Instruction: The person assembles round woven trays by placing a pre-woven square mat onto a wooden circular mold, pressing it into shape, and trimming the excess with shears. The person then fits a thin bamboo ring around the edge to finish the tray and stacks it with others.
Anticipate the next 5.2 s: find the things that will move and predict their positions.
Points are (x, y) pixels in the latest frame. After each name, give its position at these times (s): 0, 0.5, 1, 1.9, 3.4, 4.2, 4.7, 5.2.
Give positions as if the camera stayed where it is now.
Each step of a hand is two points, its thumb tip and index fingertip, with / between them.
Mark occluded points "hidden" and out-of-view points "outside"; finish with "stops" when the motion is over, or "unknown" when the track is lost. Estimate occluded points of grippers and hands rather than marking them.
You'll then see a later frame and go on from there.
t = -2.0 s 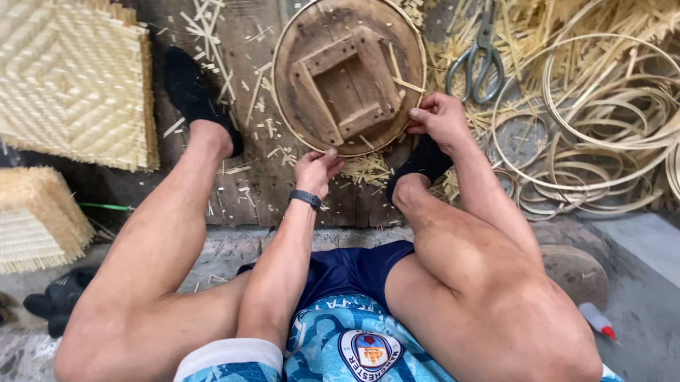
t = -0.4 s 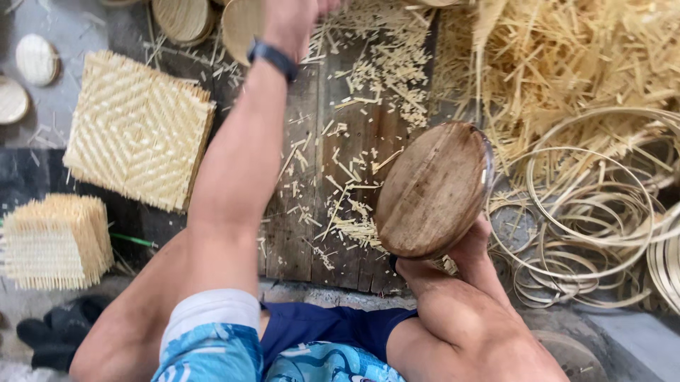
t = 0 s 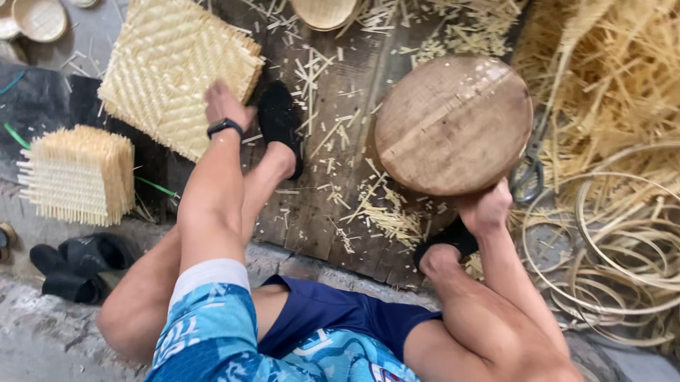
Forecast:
square woven bamboo mat: (178, 74) (174, 75) (192, 75) (440, 131) (425, 120) (437, 174) stops
thin bamboo ring: hidden hidden hidden hidden hidden (594, 159) (492, 159) (454, 168)
left hand: (253, 109)/(218, 79) (218, 111)/(206, 110) (155, 58)/(169, 62) (365, 119)/(357, 113) (359, 119)/(350, 102) (460, 127)/(482, 126) (370, 100)/(374, 126) (472, 212)/(473, 184)
right hand: (499, 170)/(480, 147) (477, 189)/(468, 179) (462, 190)/(450, 192) (492, 162)/(509, 155) (624, 249)/(668, 253) outside outside/(654, 181) (561, 174)/(523, 156)

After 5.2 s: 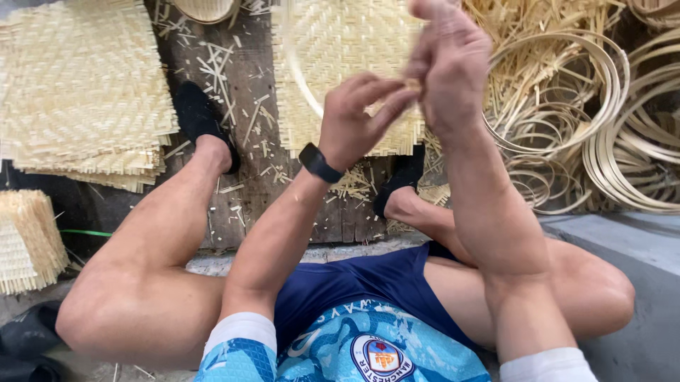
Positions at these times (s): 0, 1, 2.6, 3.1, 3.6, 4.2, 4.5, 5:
square woven bamboo mat: (345, 64) (345, 64) (347, 96) (351, 67) (345, 44) (355, 65) (357, 72) (360, 72)
thin bamboo ring: (367, 53) (346, 69) (347, 100) (350, 85) (343, 85) (350, 96) (346, 100) (347, 87)
left hand: (395, 87)/(389, 70) (254, 53)/(263, 63) (283, 83)/(274, 81) unknown
right hand: (450, 13)/(417, 19) (426, 59)/(428, 51) unknown

